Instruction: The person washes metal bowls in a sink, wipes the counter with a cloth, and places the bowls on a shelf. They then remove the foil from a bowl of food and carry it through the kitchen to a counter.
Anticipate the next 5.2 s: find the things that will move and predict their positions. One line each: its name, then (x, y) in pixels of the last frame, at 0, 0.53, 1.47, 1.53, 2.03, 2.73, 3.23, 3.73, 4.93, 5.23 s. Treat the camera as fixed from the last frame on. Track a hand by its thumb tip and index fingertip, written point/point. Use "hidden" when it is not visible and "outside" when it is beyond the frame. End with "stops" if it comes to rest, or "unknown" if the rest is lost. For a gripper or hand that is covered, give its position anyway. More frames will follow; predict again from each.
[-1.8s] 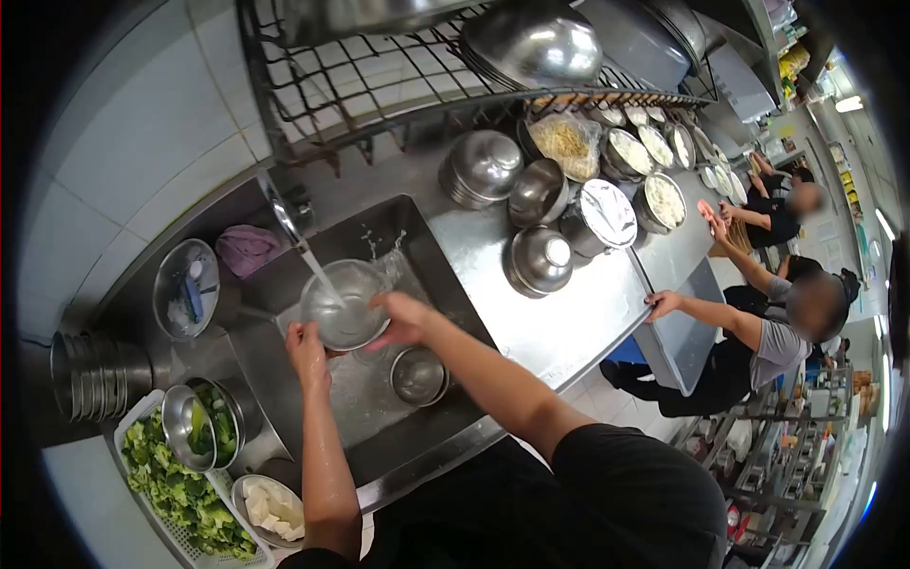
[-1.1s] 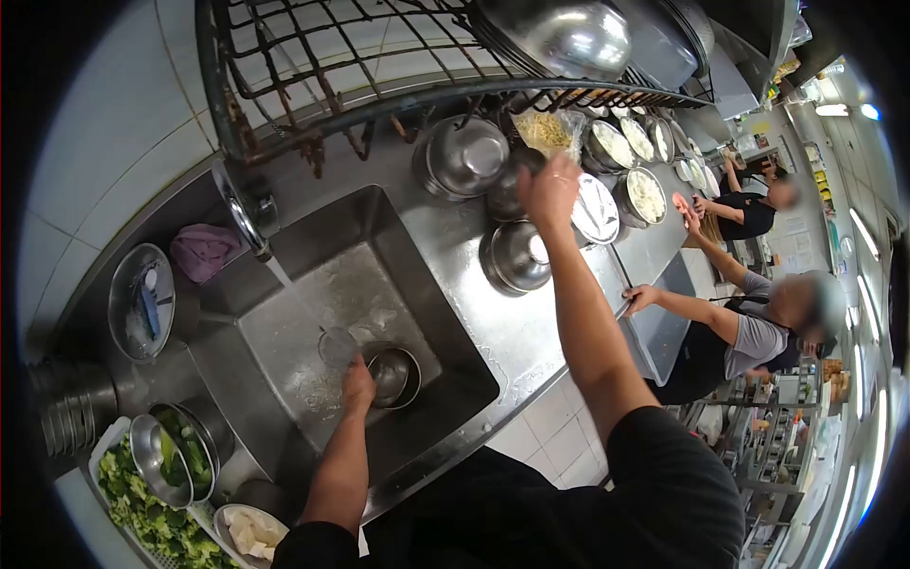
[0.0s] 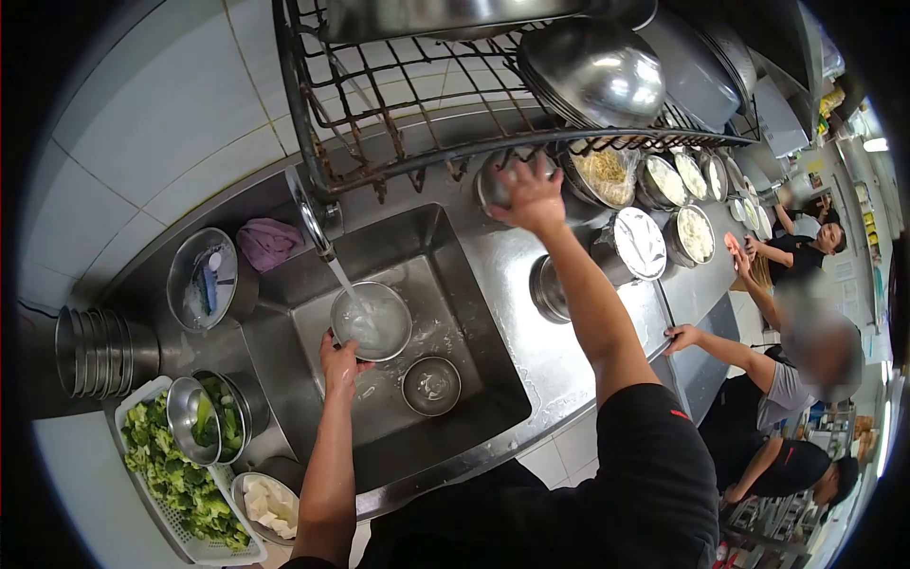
stack of steel bowls: (513, 182) (513, 182) (513, 182) (513, 182) (513, 182) (513, 182) (513, 182) (513, 182) (507, 186) (474, 263)
steel bowl: (371, 320) (378, 297) (526, 174) (526, 174) (526, 174) (526, 174) hidden hidden hidden hidden
steel bowl: (431, 385) (431, 385) (425, 386) (428, 385) (396, 360) (462, 211) (532, 178) (532, 178) hidden hidden
steel bowl: hidden hidden hidden hidden hidden (378, 315) (367, 300) (419, 298) hidden hidden
left hand: (355, 341)/(342, 326) (357, 320)/(354, 309) (403, 367)/(402, 361) (401, 369)/(397, 361) (370, 356)/(370, 360) (355, 326)/(348, 302) (350, 324)/(337, 308) (331, 317)/(329, 294) (393, 240)/(398, 249) (426, 280)/(454, 277)
right hand: (494, 212)/(498, 165) (435, 237)/(465, 213) (469, 288)/(475, 267) (452, 327)/(454, 311) (416, 367)/(423, 360) (484, 238)/(478, 194) (391, 304)/(400, 290) (455, 297)/(446, 255) (488, 167)/(505, 140) (462, 285)/(459, 229)

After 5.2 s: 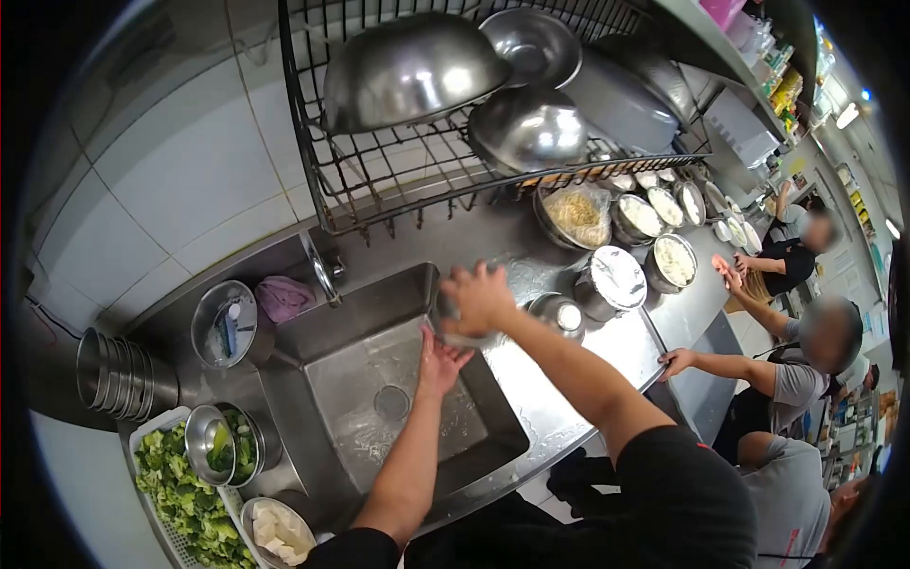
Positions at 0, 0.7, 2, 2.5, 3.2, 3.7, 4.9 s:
stack of steel bowls: (466, 313) (464, 380) (503, 364) (497, 370) (511, 424) (498, 422) (540, 243)
large steel mixing bowl: (412, 71) (414, 64) (378, 22) stops
nested wide steel bowls: (528, 129) hidden (400, 94) (417, 118) (417, 118) (417, 118) hidden
left hand: (422, 327)/(448, 325) (426, 395)/(452, 377) (463, 369)/(479, 365) (461, 367)/(475, 365) (488, 387)/(501, 389) (485, 394)/(503, 390) (303, 417)/(459, 232)
right hand: (451, 327)/(446, 280) (503, 109)/(496, 104) (494, 46)/(501, 45) (504, 394)/(507, 352) (545, 460)/(535, 450) (534, 447)/(517, 463) (669, 284)/(715, 214)

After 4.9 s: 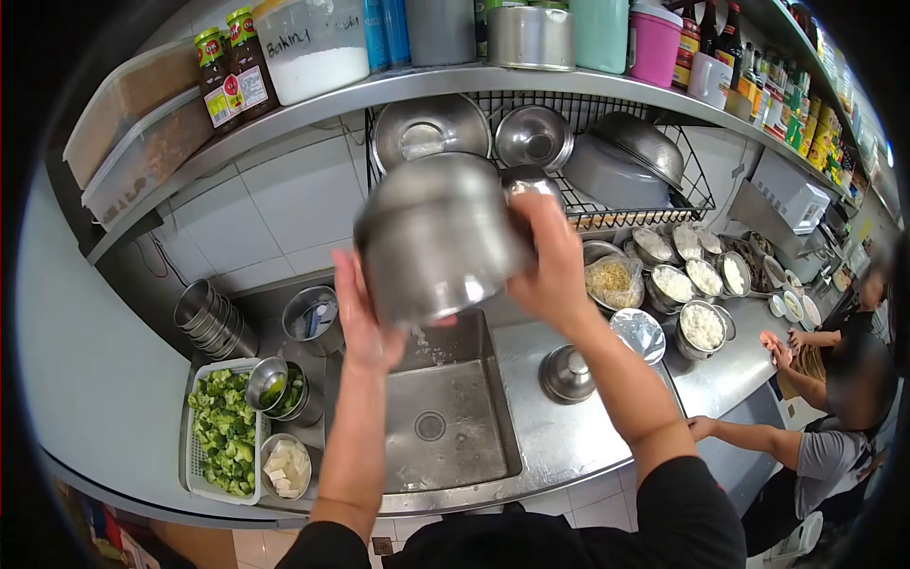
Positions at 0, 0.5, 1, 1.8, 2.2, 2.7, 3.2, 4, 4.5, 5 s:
stack of steel bowls: (441, 239) (436, 170) (427, 171) (441, 188) stops
stack of small steel bowls: (567, 374) (567, 374) (567, 374) (567, 374) (505, 403) (565, 192) hidden hidden hidden hidden
left hand: (330, 253)/(398, 227) (407, 152)/(400, 174) (393, 169)/(381, 155) (414, 269)/(386, 252) (484, 393)/(496, 401) (535, 201)/(553, 225) (562, 396)/(554, 403) (494, 384)/(489, 376) (404, 293)/(405, 291) (430, 358)/(434, 362)
right hand: (502, 256)/(508, 210) (468, 162)/(480, 162) (464, 153)/(466, 122) (543, 281)/(550, 263) (508, 405)/(521, 372) (561, 203)/(604, 158) (565, 263)/(577, 230) (480, 350)/(475, 336) (446, 339)/(442, 329) (622, 353)/(631, 351)

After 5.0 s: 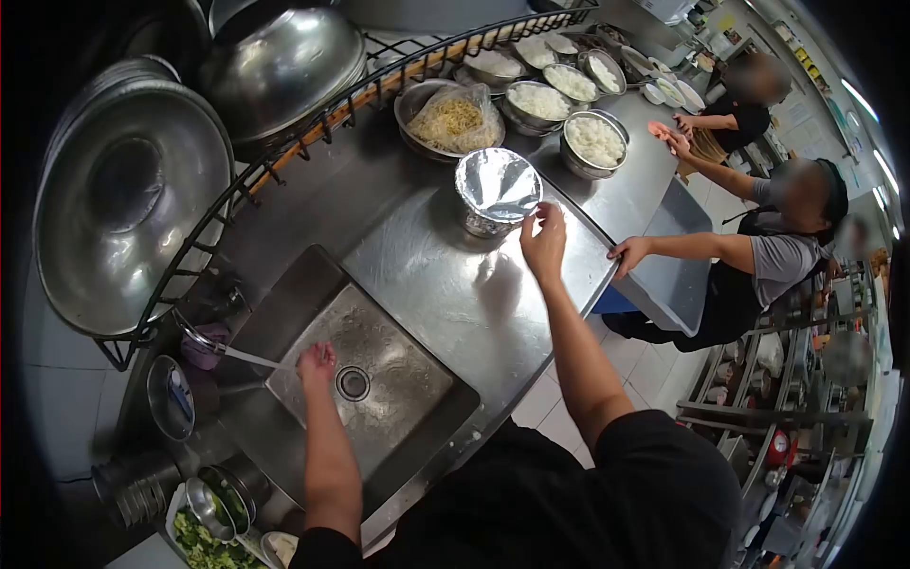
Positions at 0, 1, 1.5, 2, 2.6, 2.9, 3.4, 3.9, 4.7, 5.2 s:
steel pot of brown food: (498, 192) (448, 281) (450, 280) (451, 279) (457, 277) (463, 277) (447, 268) (462, 272) (465, 266) (467, 261)
aluminum foil cover: (499, 184) (445, 273) (427, 289) (451, 275) (459, 273) (467, 273) (450, 265) (469, 270) (467, 261) (471, 258)
left hand: (301, 335)/(308, 335) (408, 279)/(405, 296) (418, 267)/(411, 280) (417, 271)/(407, 283) (518, 341)/(511, 288) (522, 333)/(523, 290) (510, 316)/(515, 286) (508, 323)/(519, 292) (490, 327)/(464, 246) (513, 306)/(510, 254)
right hand: (522, 218)/(532, 210) (502, 287)/(504, 292) (443, 284)/(444, 286) (526, 293)/(529, 298) (526, 289)/(521, 301) (543, 273)/(547, 275) (520, 254)/(523, 263) (518, 247)/(522, 261) (517, 238)/(522, 244) (514, 254)/(520, 249)

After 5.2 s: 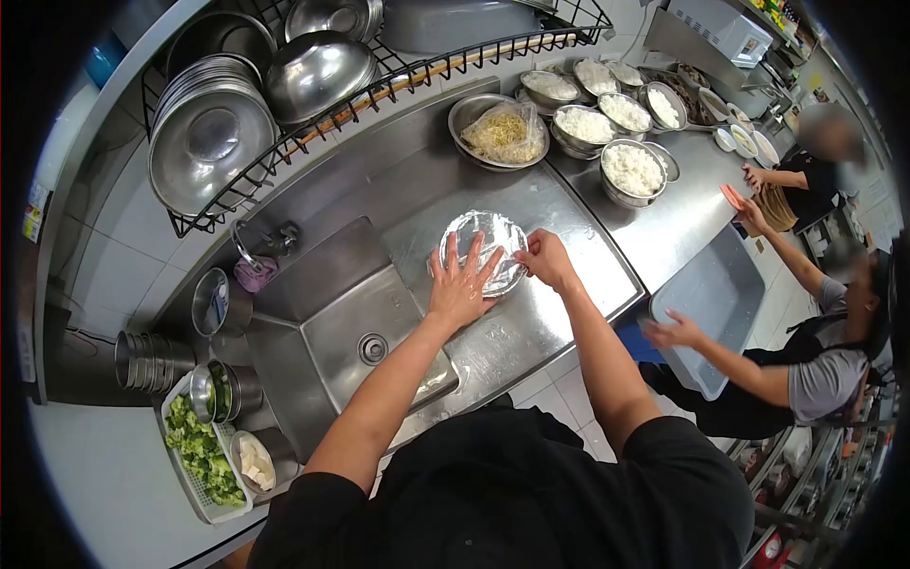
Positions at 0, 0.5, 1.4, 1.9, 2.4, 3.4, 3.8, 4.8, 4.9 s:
steel pot of brown food: (482, 256) (490, 255) (495, 255) (291, 302) hidden hidden hidden hidden hidden
aluminum foil cover: (482, 253) (490, 253) (494, 252) (256, 336) hidden hidden hidden hidden hidden
left hand: (499, 299)/(502, 249) (502, 305)/(503, 248) (432, 256)/(451, 244) (343, 458)/(201, 316) unknown
right hand: (515, 255)/(523, 252) (525, 263)/(527, 275) (524, 272)/(522, 282) (395, 378)/(406, 399) unknown

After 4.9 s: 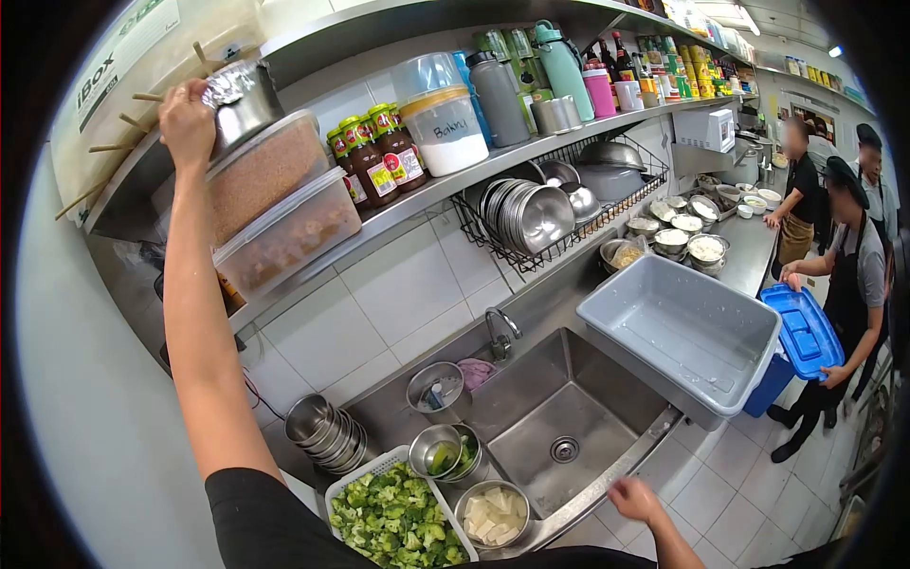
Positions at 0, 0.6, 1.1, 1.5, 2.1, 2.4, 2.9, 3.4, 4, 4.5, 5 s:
steel pot of brown food: (239, 105) (647, 419) outside hidden hidden hidden hidden hidden hidden hidden hidden
aluminum foil cover: (232, 85) (653, 419) outside hidden hidden hidden hidden hidden hidden hidden hidden
left hand: (200, 85)/(205, 81) (622, 484)/(630, 485) outside unknown
right hand: (610, 494)/(614, 496) (708, 441)/(669, 410) outside unknown

